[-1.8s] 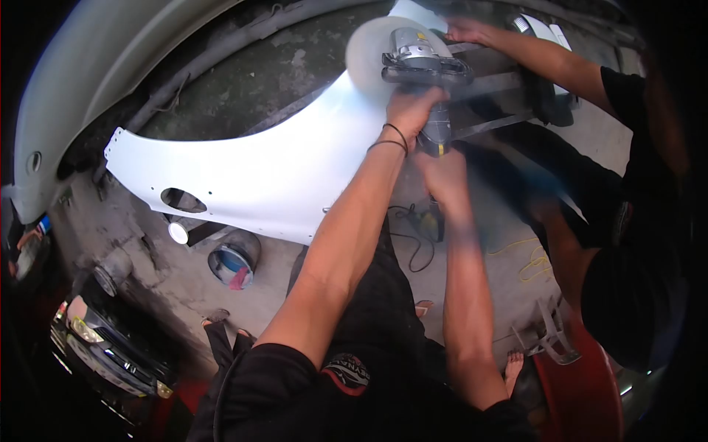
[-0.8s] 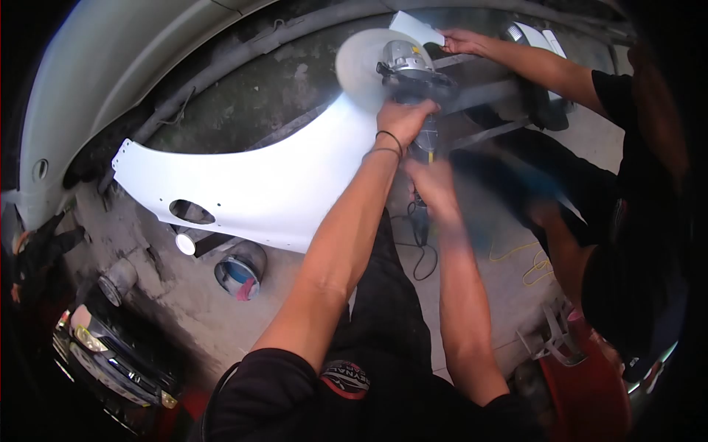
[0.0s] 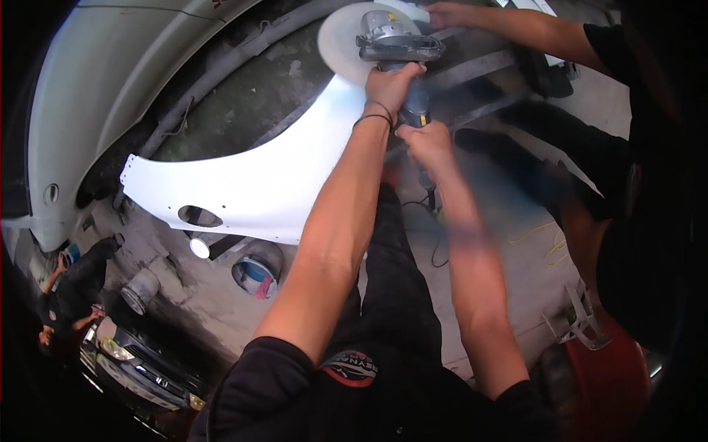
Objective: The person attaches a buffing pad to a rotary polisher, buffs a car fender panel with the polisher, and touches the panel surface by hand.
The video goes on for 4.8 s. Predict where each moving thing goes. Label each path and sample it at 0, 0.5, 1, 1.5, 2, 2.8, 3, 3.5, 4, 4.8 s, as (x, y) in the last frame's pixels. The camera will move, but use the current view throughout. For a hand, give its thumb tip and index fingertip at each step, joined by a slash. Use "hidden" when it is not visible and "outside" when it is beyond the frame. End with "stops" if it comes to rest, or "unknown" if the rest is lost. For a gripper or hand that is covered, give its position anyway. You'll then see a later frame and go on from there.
rotary polisher with white buffing pad: (393, 46) (352, 193) (392, 124) (280, 244) (336, 213) (213, 222) (178, 225) (233, 234) (325, 235) (343, 214)
left hand: (421, 67)/(413, 68) (381, 212)/(375, 202) (418, 152)/(393, 137) (305, 255)/(303, 247) (350, 249)/(339, 228) (228, 244)/(227, 231) (193, 242)/(196, 230) (252, 255)/(248, 242) (335, 264)/(331, 249) (363, 245)/(361, 233)
right hand: (400, 130)/(405, 140) (390, 260)/(396, 245) (405, 203)/(410, 207) (324, 283)/(330, 272) (334, 268)/(339, 263) (237, 271)/(245, 262) (211, 273)/(220, 262) (264, 287)/(273, 278) (312, 284)/(315, 285) (364, 277)/(370, 267)

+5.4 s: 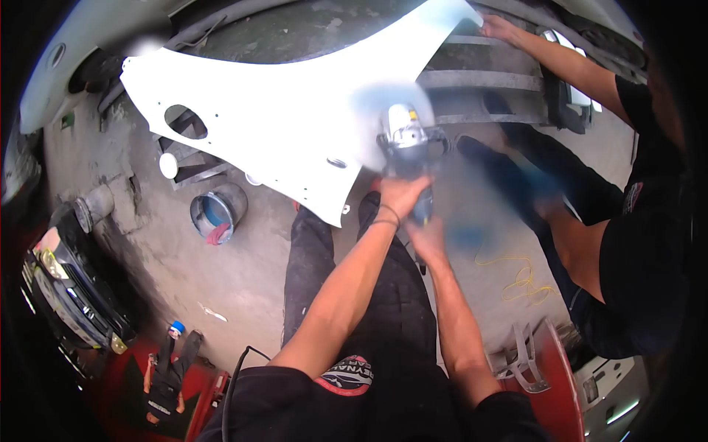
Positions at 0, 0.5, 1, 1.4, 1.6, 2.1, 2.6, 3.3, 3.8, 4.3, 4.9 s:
rotary polisher with white buffing pad: (406, 146) (414, 125) (396, 167) (387, 153) (351, 157) (252, 202) (326, 233) (295, 185) (345, 153) (281, 163) (302, 135)
left hand: (431, 179)/(421, 174) (437, 154)/(426, 147) (414, 200)/(409, 188) (399, 186)/(401, 172) (373, 189)/(367, 174) (274, 224)/(270, 214) (327, 264)/(322, 250) (313, 216)/(309, 205) (358, 189)/(345, 170) (304, 188)/(301, 179) (323, 167)/(322, 158)
right hand: (406, 221)/(409, 215) (413, 198)/(416, 195) (394, 232)/(400, 226) (390, 205)/(399, 195) (367, 208)/(378, 197) (277, 252)/(287, 241) (300, 279)/(303, 282) (299, 254)/(307, 245) (327, 221)/(332, 219) (299, 227)/(311, 217) (306, 201)/(316, 193)

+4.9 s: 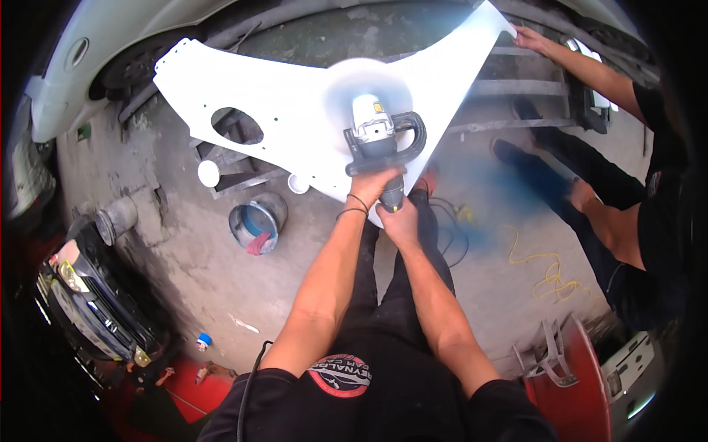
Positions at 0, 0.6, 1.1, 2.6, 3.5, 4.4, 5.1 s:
rotary polisher with white buffing pad: (376, 139) (399, 147) (439, 145) (487, 80) (461, 107) (231, 90) (378, 185)
left hand: (402, 170)/(397, 161) (431, 168)/(422, 162) (449, 185)/(422, 160) (505, 112)/(474, 102) (476, 142)/(456, 128) (252, 98)/(257, 98) (405, 209)/(398, 199)
right hand: (380, 204)/(387, 196) (417, 215)/(424, 206) (408, 209)/(409, 212) (472, 155)/(473, 160) (434, 173)/(436, 180) (268, 159)/(283, 153) (398, 244)/(407, 230)

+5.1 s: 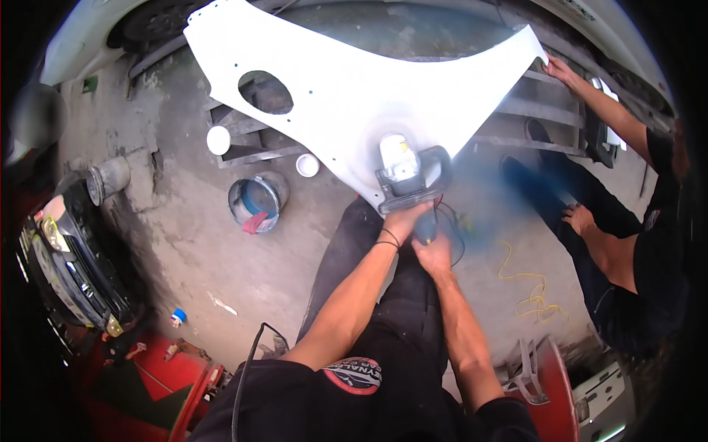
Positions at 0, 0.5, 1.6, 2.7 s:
rotary polisher with white buffing pad: (405, 177) (433, 151) (311, 400) (344, 415)
left hand: (430, 204)/(422, 193) (461, 179)/(452, 171) (322, 423)/(340, 405) (345, 433)/(361, 414)
right hand: (415, 238)/(424, 225) (435, 215)/(440, 208) (347, 425)/(344, 413) (366, 431)/(347, 420)

